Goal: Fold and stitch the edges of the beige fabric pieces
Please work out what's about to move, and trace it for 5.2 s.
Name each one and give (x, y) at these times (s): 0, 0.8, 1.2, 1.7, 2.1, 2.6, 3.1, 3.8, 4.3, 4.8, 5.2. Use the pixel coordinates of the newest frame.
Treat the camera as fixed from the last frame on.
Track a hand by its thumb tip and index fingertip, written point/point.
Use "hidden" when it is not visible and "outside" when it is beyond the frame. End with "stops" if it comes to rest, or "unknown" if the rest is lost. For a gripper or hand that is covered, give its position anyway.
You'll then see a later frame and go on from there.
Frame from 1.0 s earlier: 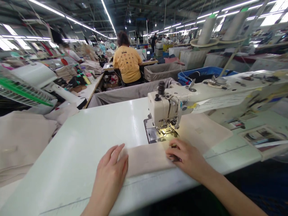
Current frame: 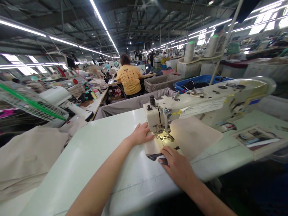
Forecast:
beige fabric piece: (152, 140) (152, 135) (152, 137) (147, 130) (146, 130) (138, 155) (138, 155) (135, 141) (135, 142) (133, 158) (140, 168)
small dark thread snips: (163, 161) (164, 158) (163, 155) (162, 149) (163, 151) (167, 157) (166, 159) (165, 151) (164, 154) (170, 152) (172, 152)
left hand: (154, 136)/(156, 130) (155, 143)/(156, 144) (158, 155)/(162, 153) (154, 143)/(157, 143) (154, 144)/(158, 139) (162, 165)/(162, 156) (161, 163)/(164, 154) (156, 143)/(158, 140) (155, 144)/(158, 139) (154, 160)/(156, 149) (146, 154)/(153, 155)
right hand: (162, 160)/(161, 157) (163, 157)/(161, 154) (165, 154)/(160, 151) (163, 148)/(158, 146) (165, 151)/(158, 146) (167, 157)/(161, 151) (168, 158)/(162, 155) (163, 150)/(160, 149) (167, 155)/(160, 149) (170, 152)/(165, 148) (172, 152)/(166, 147)

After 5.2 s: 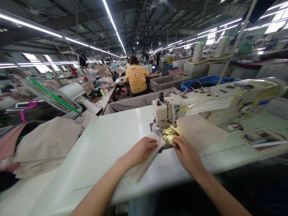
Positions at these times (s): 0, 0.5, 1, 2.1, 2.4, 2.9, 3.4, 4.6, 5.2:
beige fabric piece: (146, 157) (150, 149) (144, 148) (144, 144) (144, 143) (146, 141) (144, 131) (143, 133) (168, 163)
small dark thread snips: (176, 146) (178, 157) (174, 166) (171, 152) (171, 151) (172, 154) (168, 142) (170, 148) (170, 151)
left hand: (152, 146)/(159, 147) (142, 142)/(139, 143) (161, 153)/(164, 148) (165, 145)/(166, 136) (165, 144)/(166, 136) (167, 154)/(170, 150) (163, 139)/(164, 141) (161, 138)/(162, 132) (162, 143)/(165, 139)
right hand: (176, 146)/(171, 141) (181, 158)/(167, 151) (180, 165)/(167, 162) (178, 153)/(167, 150) (176, 151)/(166, 149) (178, 154)/(166, 148) (171, 141)/(163, 141) (175, 149)/(164, 143) (168, 151)/(166, 149)

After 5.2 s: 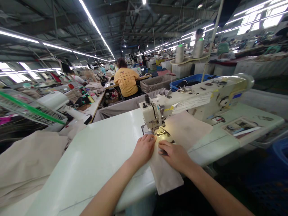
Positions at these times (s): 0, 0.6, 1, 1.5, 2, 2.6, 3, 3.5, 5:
beige fabric piece: (161, 165) (160, 164) (161, 164) (159, 154) (155, 148) (155, 147) (154, 145) (149, 147) (136, 152)
small dark thread snips: (162, 152) (161, 152) (164, 153) (163, 150) (168, 146) (168, 146) (169, 146) (170, 146) (162, 148)
left hand: (154, 145)/(157, 140) (153, 143)/(157, 140) (157, 151)/(159, 147) (158, 153)/(161, 151) (155, 148)/(158, 143) (155, 149)/(159, 143) (155, 149)/(158, 143) (148, 157)/(152, 153) (156, 145)/(157, 141)
right hand: (161, 152)/(159, 150) (161, 151)/(158, 148) (163, 154)/(159, 150) (162, 150)/(158, 147) (168, 146)/(164, 144) (169, 148)/(164, 144) (169, 147)/(164, 144) (169, 147)/(165, 145) (164, 148)/(157, 144)

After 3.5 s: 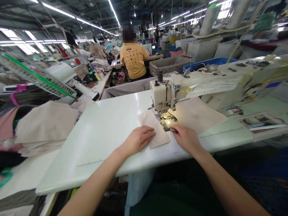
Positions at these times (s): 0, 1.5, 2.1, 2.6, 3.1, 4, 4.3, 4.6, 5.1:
beige fabric piece: (153, 128) (140, 130) (140, 131) (139, 92) hidden hidden hidden hidden hidden
beige fabric piece: (198, 115) (198, 115) (198, 115) (198, 115) (198, 115) (198, 113) (201, 112) (180, 137) (160, 132)
small dark thread snips: (174, 130) (166, 131) (168, 132) (194, 127) (192, 135) (199, 128) (197, 134) (198, 136) (198, 144)
left hand: (151, 137)/(156, 134) (160, 127)/(161, 123) (159, 136)/(161, 128) (145, 119)/(149, 114) (168, 133)/(168, 135) (185, 126)/(188, 126) (198, 119)/(204, 116) (158, 147)/(172, 145) (139, 138)/(142, 140)
right hand: (173, 131)/(169, 128) (168, 131)/(162, 127) (168, 131)/(163, 128) (190, 127)/(186, 126) (192, 135)/(189, 137) (194, 127)/(193, 131) (197, 133)/(190, 129) (198, 130)/(191, 126) (187, 151)/(175, 131)

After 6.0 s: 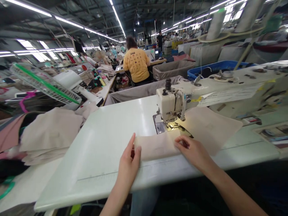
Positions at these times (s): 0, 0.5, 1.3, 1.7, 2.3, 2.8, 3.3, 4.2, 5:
beige fabric piece: (158, 146) (159, 149) (157, 150) (157, 149) (156, 146) (156, 147) (156, 147) (160, 136) (162, 130)
small dark thread snips: (184, 144) (186, 147) (187, 149) (187, 149) (186, 146) (185, 146) (184, 145) (175, 149) (173, 148)
left hand: (139, 147)/(136, 136) (141, 153)/(145, 149) (137, 155)/(143, 151) (137, 154)/(142, 150) (137, 149)/(141, 150) (137, 150)/(140, 150) (137, 150)/(139, 150) (155, 127)/(152, 125) (163, 124)/(162, 119)
right hand: (177, 143)/(177, 145) (178, 146)/(178, 147) (177, 148)/(177, 147) (178, 148)/(178, 147) (177, 143)/(176, 147) (177, 144)/(177, 149) (177, 143)/(176, 147) (174, 148)/(172, 145) (172, 147)/(170, 145)

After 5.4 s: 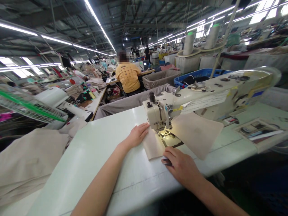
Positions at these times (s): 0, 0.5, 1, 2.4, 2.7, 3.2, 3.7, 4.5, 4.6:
beige fabric piece: (152, 142) (151, 146) (151, 158) (151, 165) (151, 165) (151, 163) (156, 160) (153, 164) (152, 165)
small dark thread snips: (167, 162) (170, 162) (181, 156) (176, 156) (176, 155) (174, 156) (184, 155) (183, 166) (183, 165)
left hand: (148, 131)/(150, 129) (149, 137)/(146, 130) (138, 161)/(135, 156) (149, 183)/(144, 162) (151, 183)/(145, 160) (144, 166)/(143, 151) (137, 172)/(136, 174) (134, 172)/(133, 180) (134, 172)/(131, 184)
right hand: (167, 161)/(165, 161) (170, 160)/(166, 159) (173, 153)/(172, 148) (166, 156)/(165, 154) (165, 156)/(165, 154) (165, 156)/(161, 152) (172, 152)/(170, 149) (171, 164)/(169, 162) (171, 163)/(169, 161)

